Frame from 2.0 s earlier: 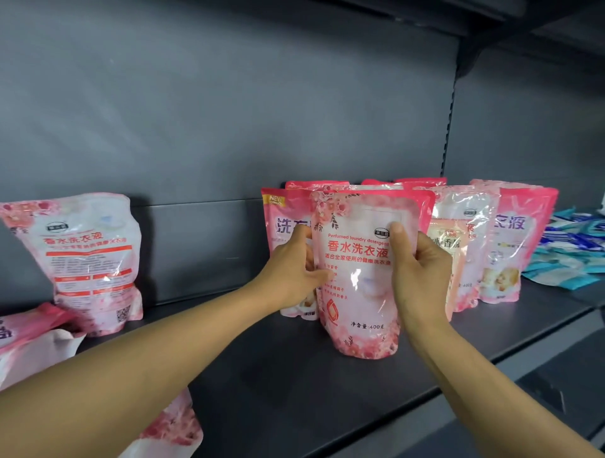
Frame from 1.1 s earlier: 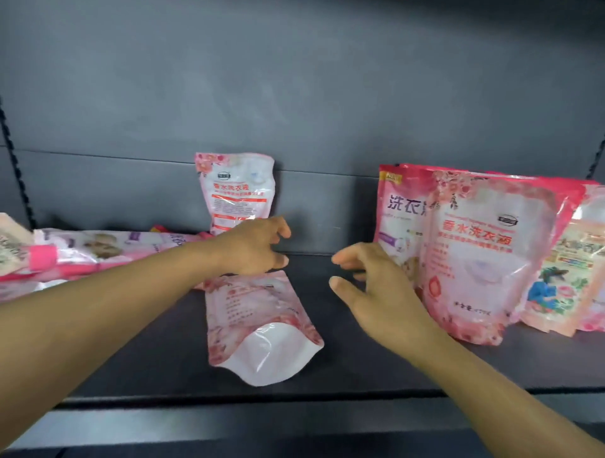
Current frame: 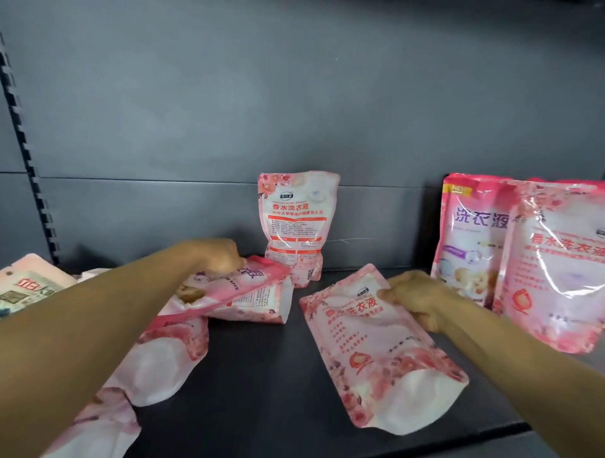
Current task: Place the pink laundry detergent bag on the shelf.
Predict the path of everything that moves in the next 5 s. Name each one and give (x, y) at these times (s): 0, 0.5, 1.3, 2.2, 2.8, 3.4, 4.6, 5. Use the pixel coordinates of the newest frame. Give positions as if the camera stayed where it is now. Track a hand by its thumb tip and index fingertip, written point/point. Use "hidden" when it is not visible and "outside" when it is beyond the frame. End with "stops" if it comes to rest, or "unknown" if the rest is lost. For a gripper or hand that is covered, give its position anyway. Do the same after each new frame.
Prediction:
pink floral detergent pouch: (380, 349) (426, 299) (538, 262) (496, 261) (479, 273) stops
pink detergent pouch with baby picture: (220, 286) (236, 284) (387, 239) (409, 240) (404, 231) stops
pink detergent pouch with baby picture: (204, 281) (204, 281) (204, 281) (204, 281) (204, 281) (166, 287) (140, 235) (313, 223)
left hand: (241, 259)/(223, 278) (252, 260)/(246, 267) (359, 183)/(359, 174) (405, 275)/(386, 240) (395, 270)/(369, 231) (160, 269)/(156, 255) (141, 265)/(134, 247) (285, 231)/(279, 221)
right hand: (381, 301)/(375, 304) (451, 248)/(441, 243) (582, 228)/(583, 229) (518, 258)/(524, 247) (499, 269)/(517, 225) (272, 269)/(273, 261) (205, 169)/(200, 178) (341, 121)/(335, 130)

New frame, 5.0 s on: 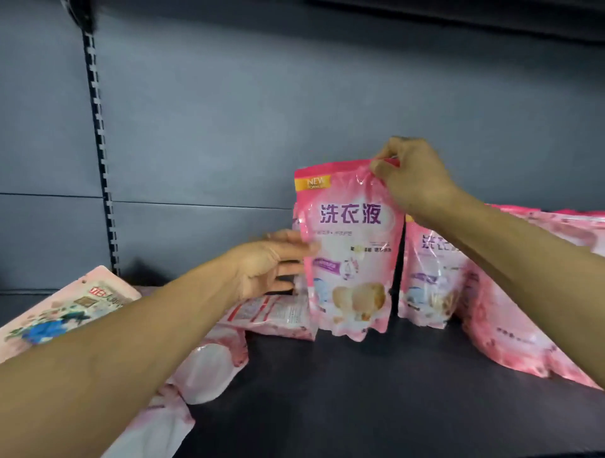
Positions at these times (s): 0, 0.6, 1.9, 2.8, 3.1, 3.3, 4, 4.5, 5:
pink detergent pouch with baby picture: (348, 248) (476, 282) (445, 277) stops
pink floral detergent pouch: (269, 316) (269, 316) (239, 308) (300, 276) (310, 284) (319, 286) outside outside outside
pink floral detergent pouch: (210, 361) (210, 361) (210, 361) (212, 351) (212, 339) (218, 324) (426, 285) (535, 313) (537, 316)
left hand: (321, 254)/(316, 245) (428, 236)/(435, 239) (175, 313)/(193, 294) (185, 300)/(180, 312) (198, 279)/(204, 285) (218, 253)/(219, 256) (406, 191)/(413, 197) (504, 223)/(515, 231) (511, 317)/(468, 269)
right hand: (373, 159)/(367, 167) (510, 219)/(502, 226) (280, 354)/(272, 327) (318, 266)/(305, 267) (332, 262)/(324, 256) (345, 262)/(336, 254) outside outside outside

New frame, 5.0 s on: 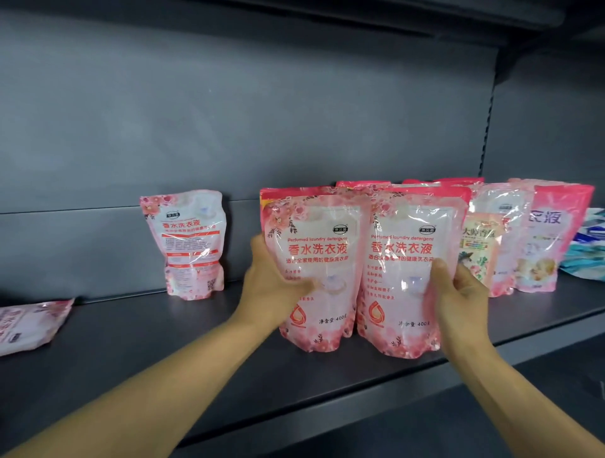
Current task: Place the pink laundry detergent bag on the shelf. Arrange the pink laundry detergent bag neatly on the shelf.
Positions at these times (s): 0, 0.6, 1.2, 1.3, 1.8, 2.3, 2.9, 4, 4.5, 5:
pink floral detergent pouch: (406, 276) (417, 275) (374, 267) stops
pink detergent pouch with baby picture: outside outside outside outside outside outside (87, 393) (302, 287) (333, 289) (341, 292)
small peach detergent pouch: outside outside outside outside outside outside outside (203, 282) (227, 293) (235, 305)
left hand: (319, 278)/(285, 241) (319, 309)/(287, 280) (99, 337)/(97, 308) outside outside outside outside (179, 259)/(184, 253) (201, 280)/(208, 268) (205, 280)/(215, 273)
right hand: (432, 258)/(417, 261) (424, 270)/(444, 251) (199, 327)/(191, 298) (128, 336)/(121, 313) outside outside (74, 342)/(81, 347) (336, 228)/(318, 232) (373, 232)/(358, 243) (365, 250)/(362, 247)

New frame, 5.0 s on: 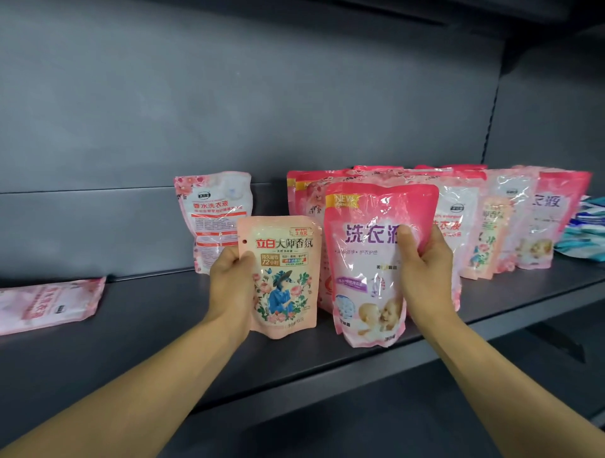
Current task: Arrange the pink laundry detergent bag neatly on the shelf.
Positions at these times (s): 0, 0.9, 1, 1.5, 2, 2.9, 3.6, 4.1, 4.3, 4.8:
pink detergent pouch with baby picture: (375, 264) (356, 264) (356, 263) (312, 268) stops
small peach detergent pouch: (281, 277) (277, 275) (276, 276) (267, 272) stops
pink floral detergent pouch: (47, 304) (47, 304) (47, 304) (47, 304) (47, 304) (48, 295) (135, 258) (134, 272) (142, 270) (128, 273)
left hand: (252, 254)/(263, 247) (268, 275)/(251, 245) (268, 276)/(252, 247) (235, 277)/(216, 245) (5, 314)/outside outside (104, 347)/(108, 346) (101, 326)/(115, 317) (99, 330)/(99, 332) (79, 342)/(79, 348)
right hand: (402, 225)/(397, 223) (373, 235)/(370, 238) (371, 236)/(372, 234) (322, 254)/(347, 196) (95, 306)/(113, 278) (122, 261)/(128, 268) (121, 172)/(123, 179) (128, 198)/(157, 168) (167, 228)/(163, 225) (168, 216)/(144, 232)

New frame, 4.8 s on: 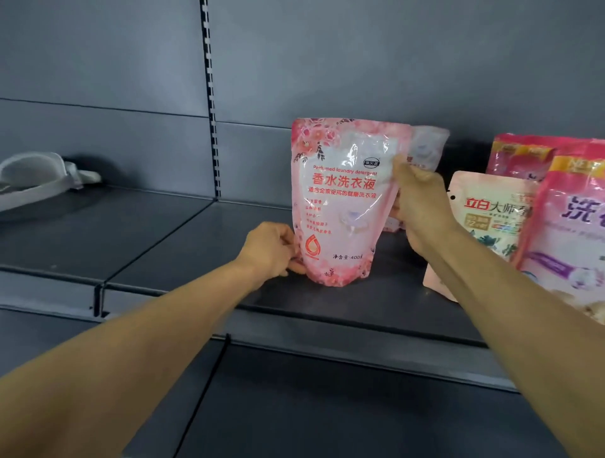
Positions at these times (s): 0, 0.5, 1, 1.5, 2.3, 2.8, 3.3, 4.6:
pink floral detergent pouch: (344, 201) (347, 203) (284, 161) (234, 149) (236, 150) (229, 146) (219, 126) (219, 126)
pink floral detergent pouch: (423, 156) (423, 156) (423, 156) (423, 156) (423, 156) (423, 156) (423, 156) (242, 178)
left hand: (293, 246)/(297, 250) (297, 245)/(300, 246) (255, 203)/(255, 208) (230, 188)/(232, 192) (234, 187)/(235, 190) (235, 183)/(224, 176) (323, 184)/(320, 166) (261, 199)/(262, 179)
right hand: (393, 157)/(373, 167) (383, 172)/(370, 175) (331, 135)/(317, 134) (285, 134)/(276, 132) (285, 139)/(274, 139) (286, 143)/(288, 137) (401, 135)/(403, 110) (262, 121)/(257, 129)

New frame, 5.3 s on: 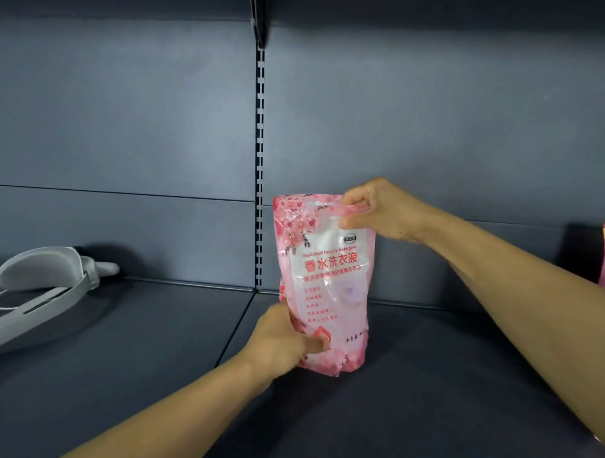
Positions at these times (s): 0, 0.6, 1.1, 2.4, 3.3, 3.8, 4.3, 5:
pink floral detergent pouch: (326, 283) (309, 269) (314, 272) (303, 270) stops
left hand: (326, 346)/(324, 314) (305, 312)/(285, 287) (306, 322)/(292, 296) outside outside unknown
right hand: (338, 226)/(347, 227) (323, 209)/(325, 215) (339, 247)/(334, 238) outside outside outside outside unknown

